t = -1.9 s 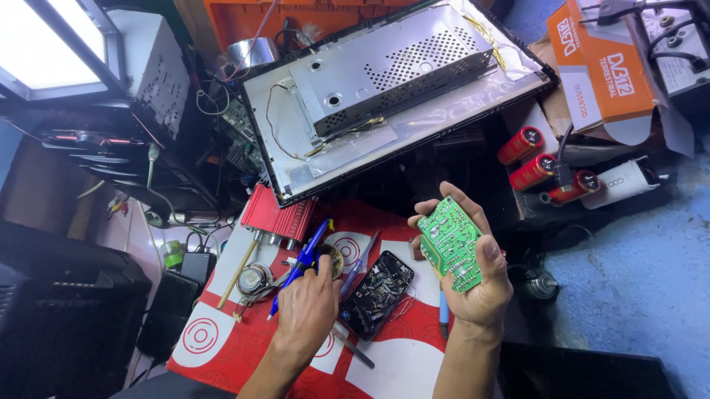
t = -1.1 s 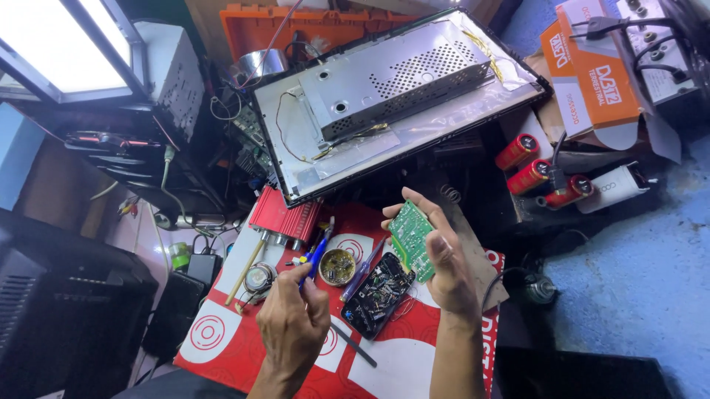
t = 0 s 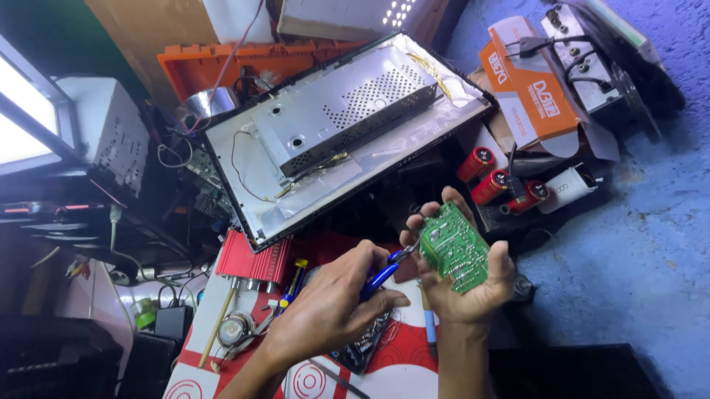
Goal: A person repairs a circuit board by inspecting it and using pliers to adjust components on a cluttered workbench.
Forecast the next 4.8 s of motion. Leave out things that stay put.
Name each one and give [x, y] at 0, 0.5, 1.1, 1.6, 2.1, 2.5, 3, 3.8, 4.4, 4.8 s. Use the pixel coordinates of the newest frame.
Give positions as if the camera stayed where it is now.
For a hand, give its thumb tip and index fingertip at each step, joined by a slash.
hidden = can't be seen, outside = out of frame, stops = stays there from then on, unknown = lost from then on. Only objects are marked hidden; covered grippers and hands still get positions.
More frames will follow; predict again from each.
blue-handled cutting pliers: [385, 272] [392, 289] [397, 296] [398, 297] [400, 286] [396, 283] [399, 276] [398, 284] [396, 260] [395, 258]
left hand: [404, 299]/[380, 277] [398, 304]/[397, 273] [404, 316]/[401, 290] [402, 316]/[382, 305] [408, 298]/[392, 285] [399, 297]/[384, 283] [362, 280]/[376, 272] [365, 297]/[383, 273] [363, 249]/[374, 235] [365, 243]/[377, 232]
right hand: [503, 243]/[448, 192] [538, 250]/[461, 197] [527, 243]/[442, 198] [527, 244]/[436, 196] [517, 257]/[451, 204] [482, 267]/[446, 215] [478, 269]/[460, 216] [515, 245]/[457, 209] [536, 232]/[460, 205] [531, 230]/[452, 204]

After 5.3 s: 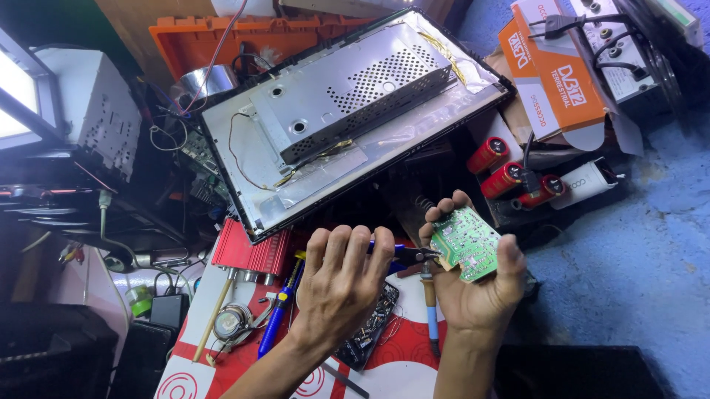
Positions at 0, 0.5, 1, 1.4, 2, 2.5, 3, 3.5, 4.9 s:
green circuit board: [468, 244] [467, 246] [471, 246] [476, 248] [475, 255] [472, 259] [470, 261] [464, 247] [458, 243]
blue-handled cutting pliers: [401, 257] [399, 264] [402, 274] [402, 277] [400, 277] [397, 281] [395, 285] [398, 267] [399, 278]
small yellow transformer: hidden hidden [440, 264] hidden hidden hidden hidden hidden [425, 254]
left hand: [370, 238]/[379, 235] [366, 268]/[387, 241] [389, 266]/[398, 242] [395, 275]/[395, 243] [384, 279]/[390, 252] [389, 277]/[386, 263] [382, 296]/[389, 273] [370, 280]/[382, 260] [399, 278]/[399, 252]
right hand: [511, 239]/[458, 197] [486, 258]/[455, 193] [505, 253]/[453, 193] [498, 271]/[471, 188] [484, 286]/[484, 196] [484, 289]/[481, 200] [487, 287]/[473, 204] [483, 256]/[467, 193] [538, 236]/[446, 193]

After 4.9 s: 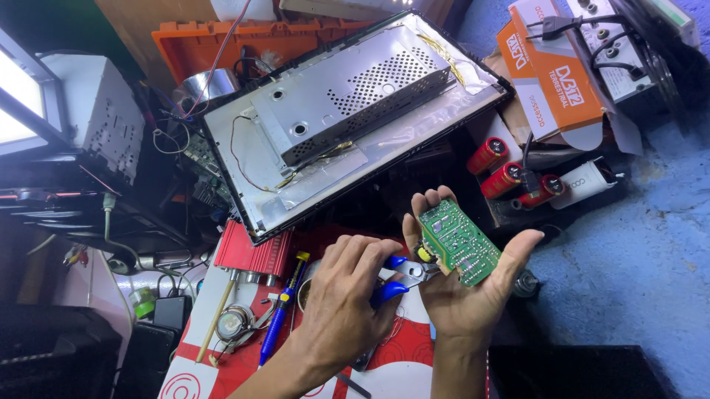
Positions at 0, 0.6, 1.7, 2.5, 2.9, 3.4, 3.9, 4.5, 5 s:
green circuit board: [458, 243] [444, 249] [471, 264] [483, 263] [478, 251] [468, 247] stops
blue-handled cutting pliers: [399, 277] [405, 283] [409, 283] [405, 292] [400, 281] [394, 265] [400, 281] [392, 290] [395, 290]
small yellow transformer: [425, 254] hidden hidden hidden [440, 263] [433, 260] hidden hidden hidden
left hand: [399, 277]/[399, 251] [416, 282]/[407, 251] [411, 291]/[416, 249] [411, 306]/[405, 270] [385, 295]/[391, 254] [378, 258]/[370, 225] [392, 285]/[379, 241] [415, 306]/[411, 279] [420, 310]/[414, 288]
right hand: [537, 236]/[446, 193] [522, 236]/[425, 198] [551, 284]/[474, 203] [572, 277]/[488, 202] [564, 247]/[470, 190] [556, 246]/[462, 196] [558, 247]/[465, 188] stops

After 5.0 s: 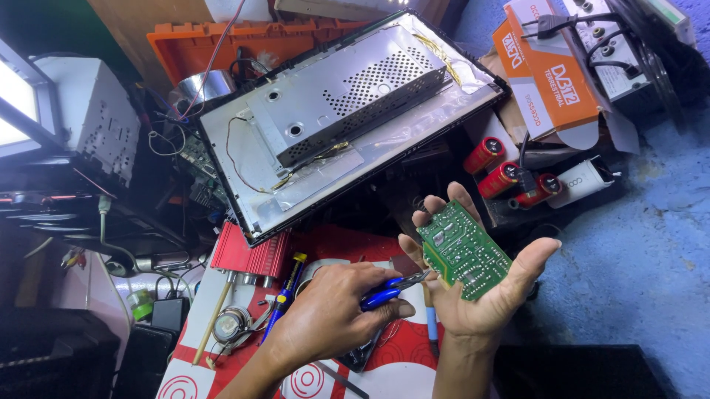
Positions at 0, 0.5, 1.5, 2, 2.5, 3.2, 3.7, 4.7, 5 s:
green circuit board: [464, 250] [458, 255] [449, 268] [447, 266] [460, 253] [460, 256] [458, 260] [458, 264] [458, 267]
left hand: [415, 311]/[409, 289] [412, 307]/[389, 304] [397, 301]/[372, 299] [376, 296]/[365, 289] [372, 302]/[374, 269] [398, 306]/[372, 286] [400, 305]/[373, 292] [396, 293]/[372, 287] [387, 295]/[366, 294]
right hand: [551, 246]/[457, 188] [543, 251]/[450, 192] [465, 288]/[435, 218] [489, 264]/[432, 212] [521, 235]/[444, 196] [523, 242]/[448, 197] [519, 252]/[447, 200] [488, 296]/[445, 201] [458, 283]/[430, 219]

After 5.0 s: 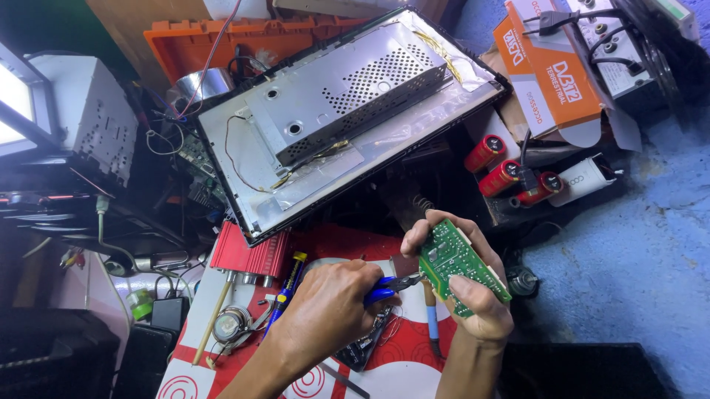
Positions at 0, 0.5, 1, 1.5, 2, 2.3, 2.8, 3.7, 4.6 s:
green circuit board: [459, 266] [455, 266] [457, 260] [456, 260] [451, 263] [438, 263] [457, 254] [464, 255] [449, 248]
blue-handled cutting pliers: [386, 288] [384, 287] [385, 285] [384, 287] [384, 285] [380, 278] [383, 273] [384, 294] [384, 275]
left hand: [388, 294]/[366, 293] [361, 296]/[359, 290] [391, 299]/[372, 282] [396, 300]/[369, 288] [360, 298]/[359, 288] [343, 291]/[354, 285] [351, 274]/[361, 263] [399, 311]/[373, 300] [417, 286]/[399, 253]
right hand: [459, 283]/[431, 218] [470, 284]/[435, 215] [486, 269]/[439, 204] [487, 272]/[436, 205] [488, 278]/[432, 210] [446, 300]/[418, 214] [519, 239]/[434, 200] [525, 241]/[441, 201] [508, 226]/[428, 197]

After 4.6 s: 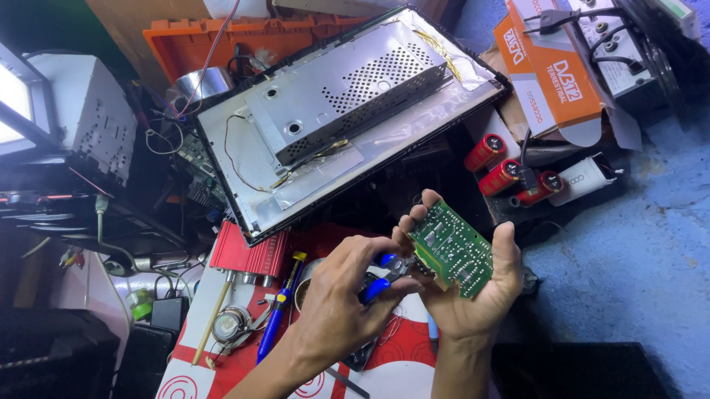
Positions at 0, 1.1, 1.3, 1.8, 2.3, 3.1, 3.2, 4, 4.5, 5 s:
green circuit board: [451, 247] [449, 246] [453, 247] [428, 266] [371, 333] [366, 338] stops
blue-handled cutting pliers: [386, 274] [366, 267] [366, 266] [336, 260] [335, 258] [361, 258] [361, 259] [367, 256] stops
small yellow transformer: [418, 266] [398, 257] [399, 259] [372, 245] [367, 242] [387, 249] [389, 252] [416, 250] stops
left hand: [419, 285]/[401, 252] [398, 277]/[394, 255] [399, 278]/[400, 253] [374, 263]/[372, 241] [367, 259]/[362, 237] [394, 265]/[383, 250] [393, 265]/[385, 252] [357, 254]/[351, 223] [347, 250]/[346, 226] [354, 253]/[343, 220]
right hand: [510, 226]/[431, 196] [517, 226]/[439, 193] [511, 236]/[447, 191] [448, 254]/[407, 216] [357, 298]/[349, 273] [388, 276]/[389, 234] [395, 277]/[392, 237] [423, 262]/[407, 232] [405, 274]/[408, 235] [394, 277]/[416, 240]

